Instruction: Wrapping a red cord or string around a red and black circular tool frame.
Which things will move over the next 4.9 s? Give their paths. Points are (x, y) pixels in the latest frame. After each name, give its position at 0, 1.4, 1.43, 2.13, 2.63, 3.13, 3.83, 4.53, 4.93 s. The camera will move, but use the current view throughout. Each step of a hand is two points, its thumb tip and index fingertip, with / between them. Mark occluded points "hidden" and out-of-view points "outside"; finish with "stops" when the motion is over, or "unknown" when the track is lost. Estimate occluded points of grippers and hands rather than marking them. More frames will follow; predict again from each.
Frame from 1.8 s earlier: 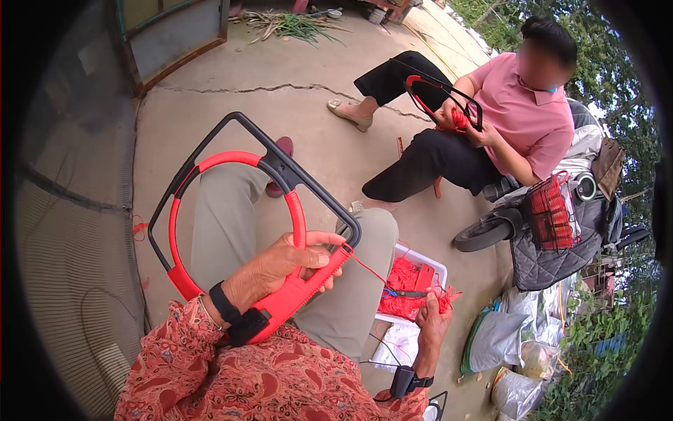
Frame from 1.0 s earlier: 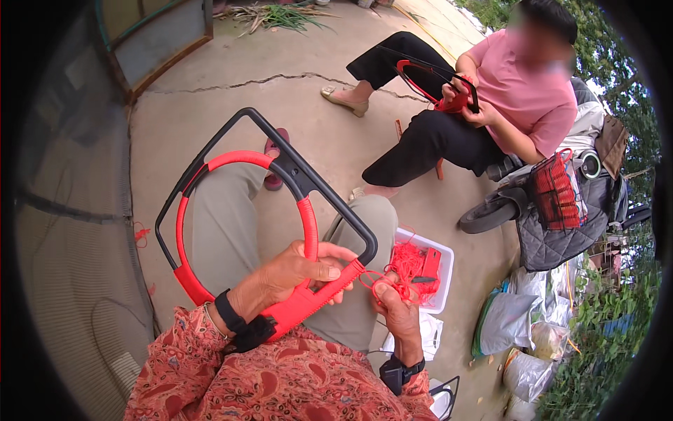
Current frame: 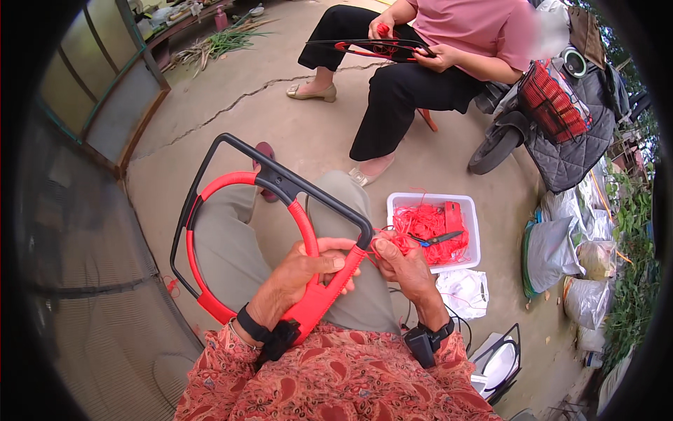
bundle of red cord: (389, 244) (399, 225) (402, 226) (342, 229) (323, 231) (329, 227) (331, 223) (330, 227) (332, 229)
left hand: (346, 262)/(353, 247) (343, 258)/(346, 237) (345, 257)/(347, 236) (366, 261)/(368, 249) (350, 236)/(360, 239) (336, 232)/(349, 237) (333, 234)/(343, 239) (342, 242)/(346, 249) (343, 243)/(348, 249)
right hand: (379, 244)/(378, 251) (377, 230)/(380, 224) (384, 232)/(386, 224) (364, 242)/(351, 200) (361, 255)/(343, 209) (395, 254)/(385, 245) (409, 213)/(397, 227) (398, 242)/(401, 230) (384, 255)/(388, 223)

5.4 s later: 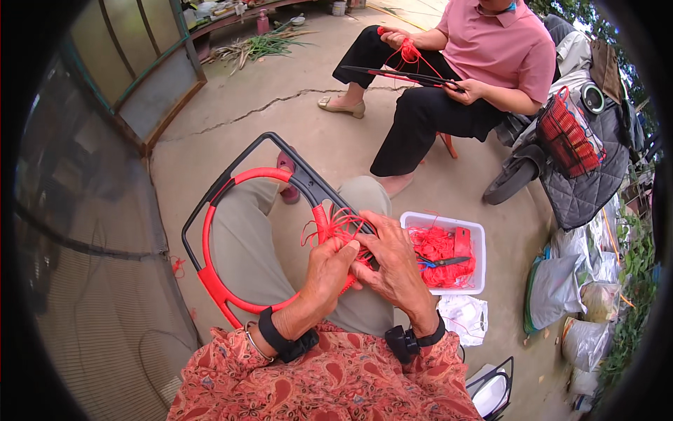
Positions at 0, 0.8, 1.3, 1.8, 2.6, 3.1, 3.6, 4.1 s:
red and black circular frame: (273, 229) (282, 230) (287, 231) (291, 232) (281, 231) (280, 230) (269, 227) (275, 226)
bundle of red cord: (339, 228) (385, 232) (382, 242) (364, 240) (361, 245) (378, 253) (379, 246) (384, 260)
left hand: (354, 243)/(363, 248) (361, 255)/(367, 252) (369, 256)/(375, 260) (358, 246)/(365, 250) (358, 258)/(368, 246) (355, 264)/(357, 242) (342, 246)/(343, 229) (349, 246)/(353, 237)
right hand: (361, 257)/(360, 235) (381, 246)/(379, 235) (373, 267)/(367, 256) (378, 290)/(380, 279) (367, 259)/(376, 229) (389, 245)/(387, 233) (471, 262)/(468, 252) (397, 265)/(395, 247)

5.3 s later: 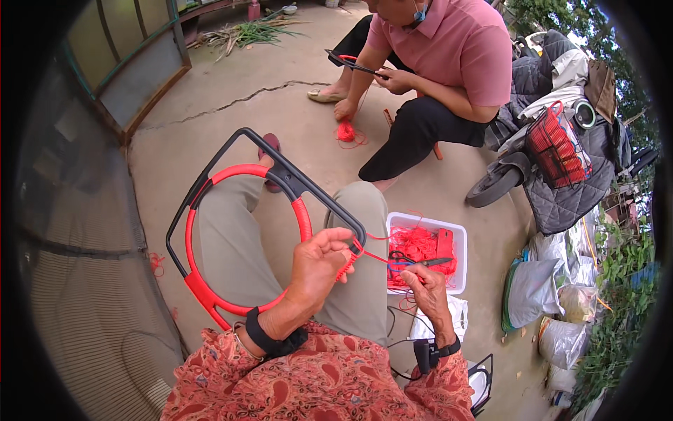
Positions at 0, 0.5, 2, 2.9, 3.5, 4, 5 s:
red and black circular frame: (263, 229) (262, 229) (275, 236) (271, 236) (269, 235) (272, 239) (275, 242)
bundle of red cord: (397, 269) (402, 265) (380, 295) (404, 262) (346, 245) (383, 229) (346, 254)
left hand: (349, 252)/(352, 237) (347, 249)/(352, 236) (356, 262)/(360, 256) (357, 268)/(364, 260) (357, 249)/(363, 246) (353, 257)/(360, 251) (356, 280)/(344, 253)
right hand: (405, 274)/(405, 274) (402, 263)/(400, 251) (367, 292)/(371, 303) (415, 246)/(408, 240) (377, 253)/(373, 222) (394, 240)/(392, 236) (369, 268)/(368, 262)

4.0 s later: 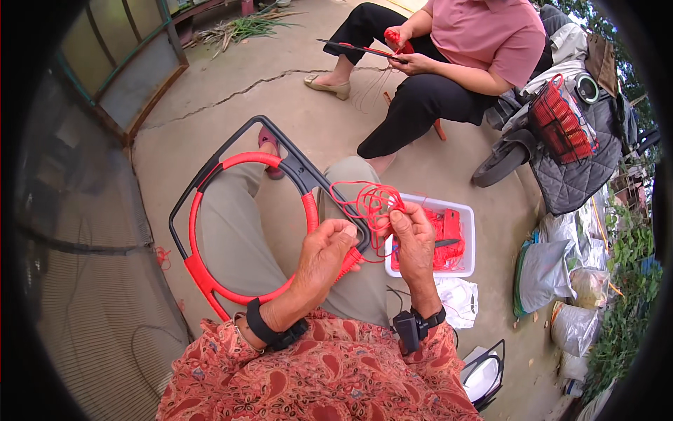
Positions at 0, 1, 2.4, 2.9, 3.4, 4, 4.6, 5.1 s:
red and black circular frame: (266, 219) (269, 221) (281, 217) (261, 205) (261, 203) (252, 203) (257, 205) (260, 207)
bundle of red cord: (379, 204) (340, 229) (374, 237) (488, 263) (376, 227) (399, 255) (417, 257) (401, 254)
left hand: (348, 234)/(356, 228) (352, 257)/(339, 230) (351, 251)/(355, 246) (337, 226)/(339, 211) (335, 224)/(337, 213) (327, 210)/(331, 201) (342, 228)/(346, 217) (341, 226)/(337, 216)
right hand: (390, 214)/(389, 211) (364, 243)/(362, 237) (374, 262)/(372, 252) (500, 261)/(497, 250) (361, 225)/(364, 214) (401, 258)/(401, 245) (414, 254)/(415, 259) (385, 244)/(389, 235)

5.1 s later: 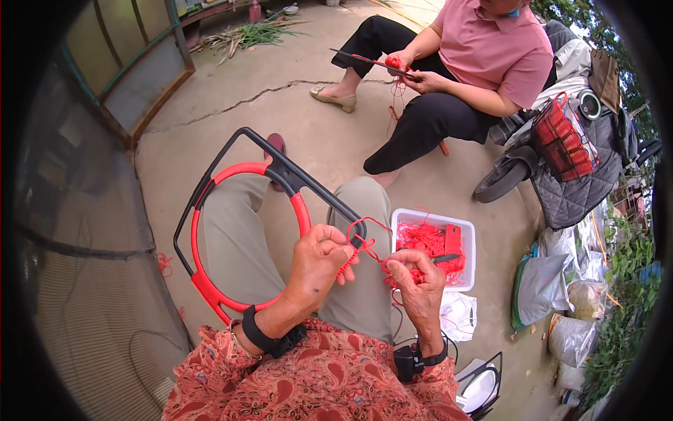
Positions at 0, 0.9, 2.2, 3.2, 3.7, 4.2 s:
red and black circular frame: (267, 226) (269, 230) (274, 230) (276, 231) stops
bundle of red cord: (405, 274) (384, 272) (382, 271) (395, 277) (396, 288) (398, 289)
left hand: (348, 247)/(344, 236) (356, 257)/(358, 244) (359, 260)/(363, 245) (362, 261)/(367, 251) (360, 261)/(364, 252) (366, 264)/(369, 256)
right hand: (390, 265)/(394, 255) (384, 257)/(384, 253) (371, 260)/(370, 257) (386, 267)/(389, 261) (387, 279)/(387, 276) (393, 278)/(393, 274)

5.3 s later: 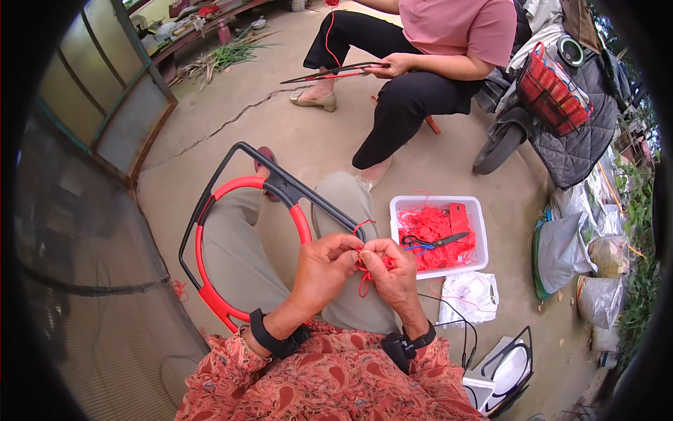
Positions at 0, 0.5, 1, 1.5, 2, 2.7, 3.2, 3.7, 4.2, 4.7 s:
bundle of red cord: (376, 265) (369, 266) (372, 272) (389, 291) (489, 286) (403, 285) (385, 270) (425, 281) (377, 272) (377, 273)
left hand: (357, 252)/(361, 244) (349, 246)/(347, 248) (350, 248)/(351, 251) (361, 251)/(365, 250) (351, 260)/(350, 247) (344, 262)/(347, 247) (343, 254)/(346, 240) (336, 236)/(344, 231) (318, 242)/(318, 223) (328, 243)/(350, 239)
right hand: (364, 252)/(365, 251) (358, 253)/(364, 249) (356, 263)/(361, 259) (381, 284)/(380, 287) (515, 271)/(508, 275) (392, 287)/(392, 287) (369, 259)/(369, 253) (424, 271)/(427, 266) (362, 253)/(360, 250) (362, 259)/(361, 256)

